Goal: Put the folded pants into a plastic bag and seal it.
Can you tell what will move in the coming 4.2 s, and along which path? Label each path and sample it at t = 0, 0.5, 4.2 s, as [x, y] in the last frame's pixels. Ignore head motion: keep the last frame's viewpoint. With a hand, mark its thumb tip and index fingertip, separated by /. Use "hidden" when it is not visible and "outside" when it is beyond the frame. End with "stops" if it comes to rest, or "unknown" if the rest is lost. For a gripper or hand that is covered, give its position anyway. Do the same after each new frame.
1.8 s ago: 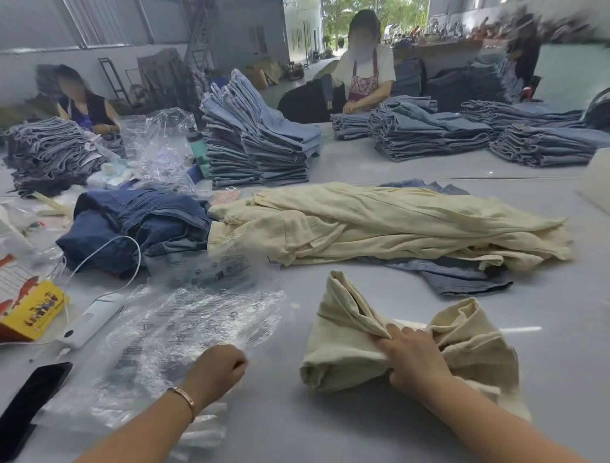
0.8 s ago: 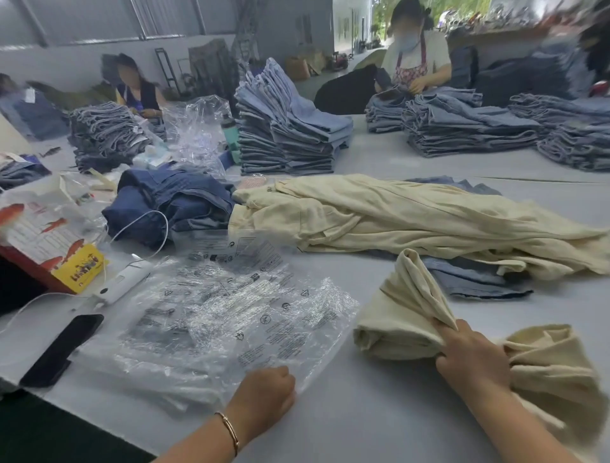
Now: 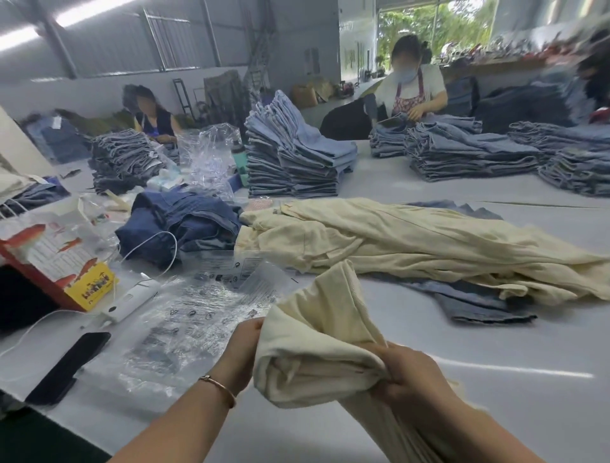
folded cream pants: [353, 358] [337, 391] hidden
clear plastic bag: [253, 301] [278, 311] hidden
left hand: [275, 327]/[286, 328] [311, 314]/[320, 310] unknown
right hand: [372, 388]/[335, 345] [345, 402]/[319, 371] unknown

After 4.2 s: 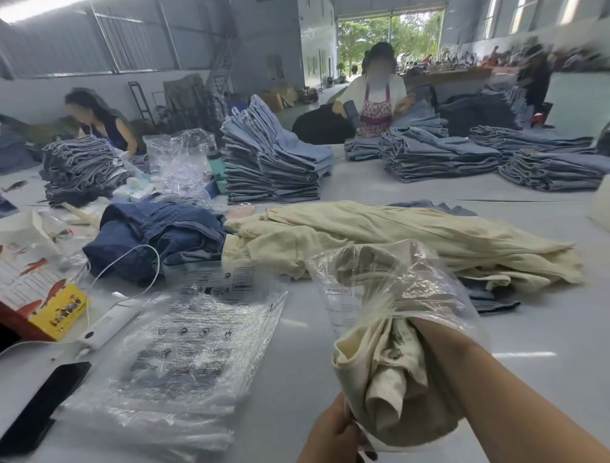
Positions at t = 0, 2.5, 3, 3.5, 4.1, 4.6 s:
folded cream pants: hidden hidden hidden [349, 332] [363, 355] [363, 355]
clear plastic bag: hidden [347, 321] [340, 315] [343, 335] [363, 364] [353, 369]

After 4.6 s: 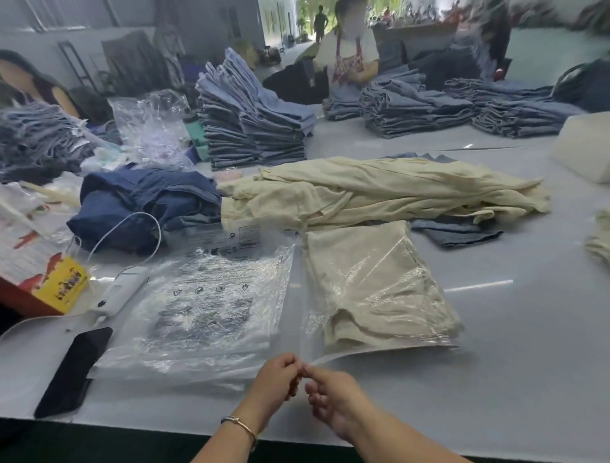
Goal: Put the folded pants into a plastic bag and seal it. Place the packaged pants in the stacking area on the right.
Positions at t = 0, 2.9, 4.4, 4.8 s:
folded cream pants: [376, 284] outside outside hidden
clear plastic bag: [376, 291] outside outside hidden
left hand: [299, 366]/[301, 376] outside [572, 80]/[581, 92] [312, 240]/[318, 238]
right hand: [298, 367]/[298, 378] outside [601, 130]/[597, 129] [407, 272]/[418, 273]

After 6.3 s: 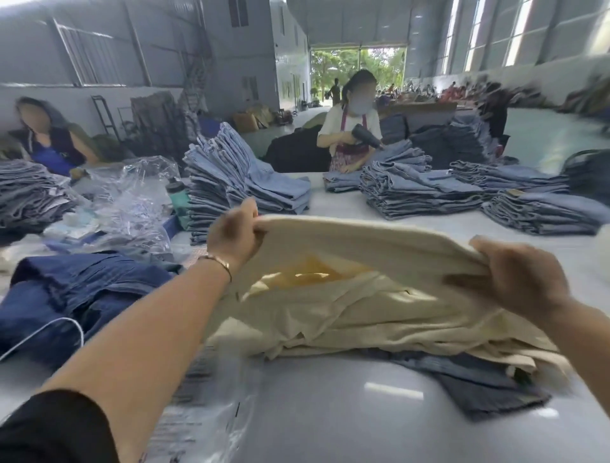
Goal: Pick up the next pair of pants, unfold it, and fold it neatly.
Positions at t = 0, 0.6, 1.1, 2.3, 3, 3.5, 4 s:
loose cream pants: [367, 246] outside outside outside outside outside outside
left hand: [259, 222]/[254, 220] outside outside/[244, 452] outside outside outside outside
right hand: [440, 279]/[480, 264] outside outside [395, 456]/[373, 444] outside outside [266, 448]/[273, 415]

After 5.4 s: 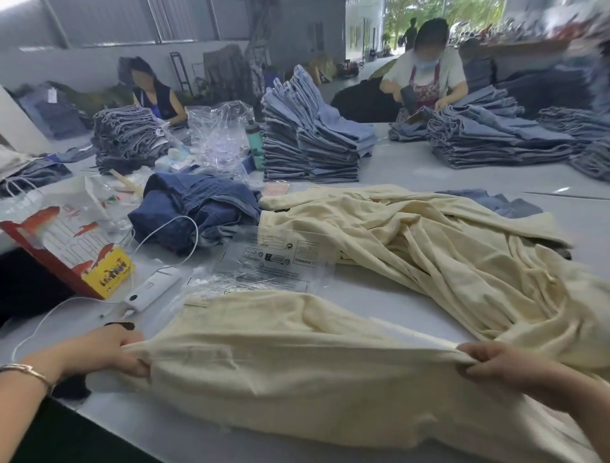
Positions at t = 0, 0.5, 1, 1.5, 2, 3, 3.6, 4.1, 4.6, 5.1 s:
loose cream pants: [353, 382] [318, 344] [376, 355] [471, 395] [544, 385] [506, 328] [486, 344] [482, 369] [438, 395] [425, 377]
pile of cream pants: [429, 243] [429, 243] [429, 243] [442, 243] [432, 233] [408, 219] [415, 226] stops
left hand: [147, 376]/[136, 364] [200, 285]/[181, 283] [320, 280]/[326, 257] [524, 316]/[516, 329] [521, 308]/[521, 308] [553, 205]/[550, 210] [504, 327]/[490, 317] [461, 350]/[449, 348] outside [453, 384]/[413, 384]
right hand: [462, 381]/[462, 384] [420, 336]/[442, 350] [473, 358]/[486, 356] outside [593, 348]/[572, 331] [569, 371]/[572, 353] outside outside outside outside

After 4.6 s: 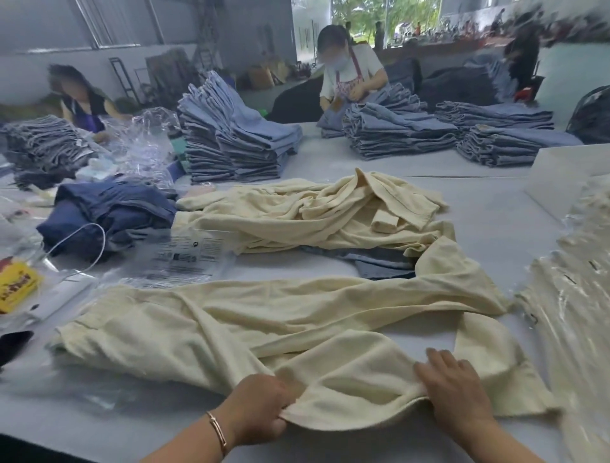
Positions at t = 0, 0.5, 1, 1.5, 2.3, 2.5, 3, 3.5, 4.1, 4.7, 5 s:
loose cream pants: [281, 344] [263, 329] [302, 293] [383, 293] [360, 290] [338, 299] [314, 300] [314, 315] [312, 316] [341, 314] [325, 319]
left hand: [278, 420]/[283, 408] [279, 330]/[245, 334] [298, 267]/[268, 268] [345, 279]/[342, 259] [328, 259]/[318, 256] [333, 258]/[329, 236] [351, 333]/[353, 325] [362, 374]/[354, 352] [421, 270]/[419, 284] [469, 271]/[468, 264] [464, 373]/[486, 361]
right hand: [445, 402]/[432, 388] [475, 349]/[465, 345] [512, 246]/[501, 239] [437, 247]/[488, 236] [513, 275]/[523, 263] [504, 264]/[525, 249] [466, 322]/[489, 313] [515, 356]/[527, 351] [506, 357]/[537, 360] [517, 332]/[513, 338] [515, 380]/[533, 368]

